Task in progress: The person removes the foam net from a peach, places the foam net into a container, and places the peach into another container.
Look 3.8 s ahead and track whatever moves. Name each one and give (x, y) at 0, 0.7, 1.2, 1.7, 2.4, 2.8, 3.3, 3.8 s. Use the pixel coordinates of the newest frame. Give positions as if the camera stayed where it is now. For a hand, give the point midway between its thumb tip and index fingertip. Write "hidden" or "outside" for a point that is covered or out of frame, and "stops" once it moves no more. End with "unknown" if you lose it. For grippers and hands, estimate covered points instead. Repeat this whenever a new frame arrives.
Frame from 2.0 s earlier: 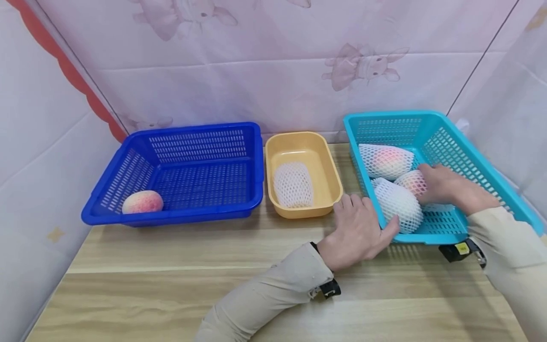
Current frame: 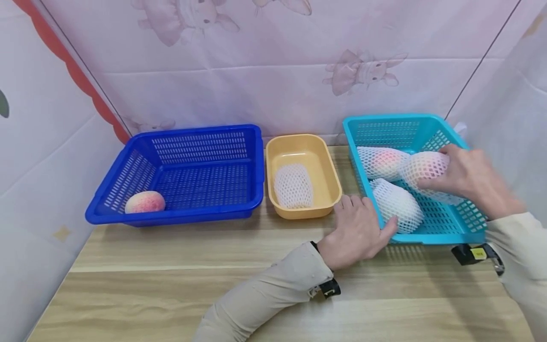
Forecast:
yellow and pink peach: (426, 170) (413, 158) (399, 157) (387, 158) (361, 170) (341, 187) (324, 207) (315, 235)
white foam net: (426, 173) (411, 159) (397, 158) (384, 158) (358, 170) (340, 187) (324, 207) (315, 235)
left hand: (374, 219) (374, 217) (364, 211) (343, 199) (319, 182) (314, 185) (313, 210) (302, 236)
right hand: (425, 167) (412, 156) (399, 156) (386, 157) (359, 171) (340, 186) (321, 206) (306, 231)

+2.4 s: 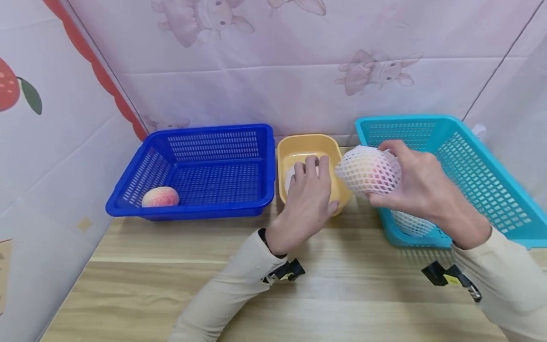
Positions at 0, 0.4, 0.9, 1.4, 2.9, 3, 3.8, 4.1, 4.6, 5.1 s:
yellow and pink peach: (373, 172) (351, 188) (333, 208) (324, 235) (319, 241) (320, 241) (322, 212) (321, 208) (313, 206) (306, 204)
white foam net: (369, 172) (350, 188) (333, 208) (324, 235) (319, 241) (320, 241) (320, 213) (318, 209) (311, 206) (308, 205)
left hand: (329, 183) (324, 185) (322, 210) (311, 236) (307, 244) (307, 244) (284, 210) (287, 202) (293, 204) (291, 205)
right hand: (370, 172) (350, 187) (330, 207) (315, 231) (310, 235) (310, 235) (321, 213) (319, 211) (310, 207) (306, 205)

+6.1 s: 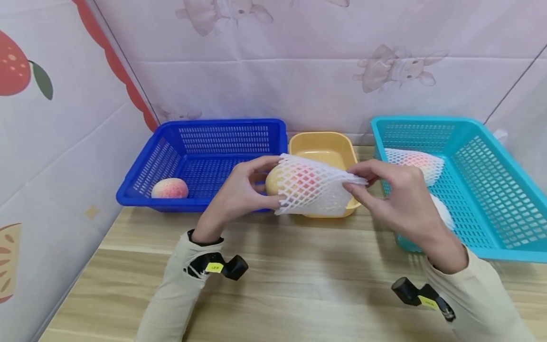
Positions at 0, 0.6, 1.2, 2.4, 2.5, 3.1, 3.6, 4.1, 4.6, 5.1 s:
yellow and pink peach: (292, 183) (259, 163) (245, 160) (241, 160) (240, 161) (239, 167) (224, 171) (218, 172) (202, 170) (197, 171)
white foam net: (315, 187) (333, 167) (344, 164) (339, 180) (339, 180) (336, 169) (339, 180) stops
left hand: (281, 179) (251, 158) (244, 154) (238, 154) (238, 154) (238, 161) (227, 165) (221, 167) (204, 163) (199, 166)
right hand: (344, 182) (365, 162) (354, 169) (331, 196) (330, 196) (321, 185) (283, 177) (275, 174) (280, 175) (280, 175)

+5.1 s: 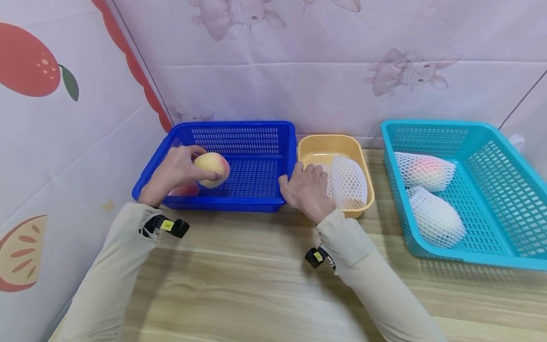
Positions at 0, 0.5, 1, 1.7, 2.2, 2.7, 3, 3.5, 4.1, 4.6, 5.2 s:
yellow and pink peach: (211, 170) (215, 180) stops
pale peach in white foam net: (438, 219) (438, 219) (438, 219) (438, 219) (438, 219) (438, 219) (438, 219) (438, 219) (432, 215) (427, 211) (425, 209)
left hand: (210, 165) (211, 174) (212, 175) (211, 167) (246, 157) (293, 165) (306, 177) (366, 214) (402, 227) (406, 229) (406, 230)
right hand: (289, 176) (288, 175) (288, 175) (290, 175) (331, 163) (406, 169) (415, 185) (428, 201) unknown

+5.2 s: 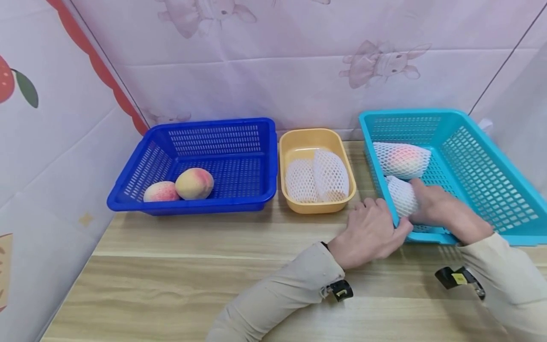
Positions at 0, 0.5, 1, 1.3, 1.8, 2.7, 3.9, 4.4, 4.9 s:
pale peach in white foam net: (403, 198) (404, 197) (404, 198) (404, 197) (406, 191) (412, 176) (350, 190) (339, 201) (328, 225)
left hand: (388, 218) (388, 218) (388, 219) (388, 219) (390, 216) (382, 173) (331, 179) (322, 193) (314, 216)
right hand: (406, 201) (401, 201) (402, 200) (405, 201) (405, 195) (402, 176) (345, 191) (335, 203) (324, 225)

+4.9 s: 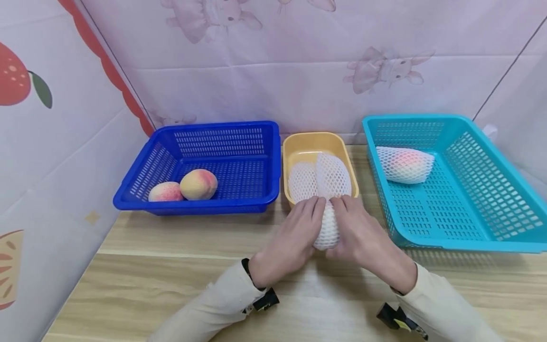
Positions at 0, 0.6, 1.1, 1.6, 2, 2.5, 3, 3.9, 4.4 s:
pale peach in white foam net: (327, 226) (322, 242) (321, 243) (322, 235) (324, 216) (323, 210) (317, 211) (312, 204) (304, 197)
left hand: (316, 218) (310, 234) (311, 238) (311, 233) (289, 217) (296, 207) (306, 212) (300, 203) (292, 196)
right hand: (325, 228) (320, 240) (320, 241) (323, 235) (330, 219) (327, 213) (322, 214) (320, 201) (328, 194)

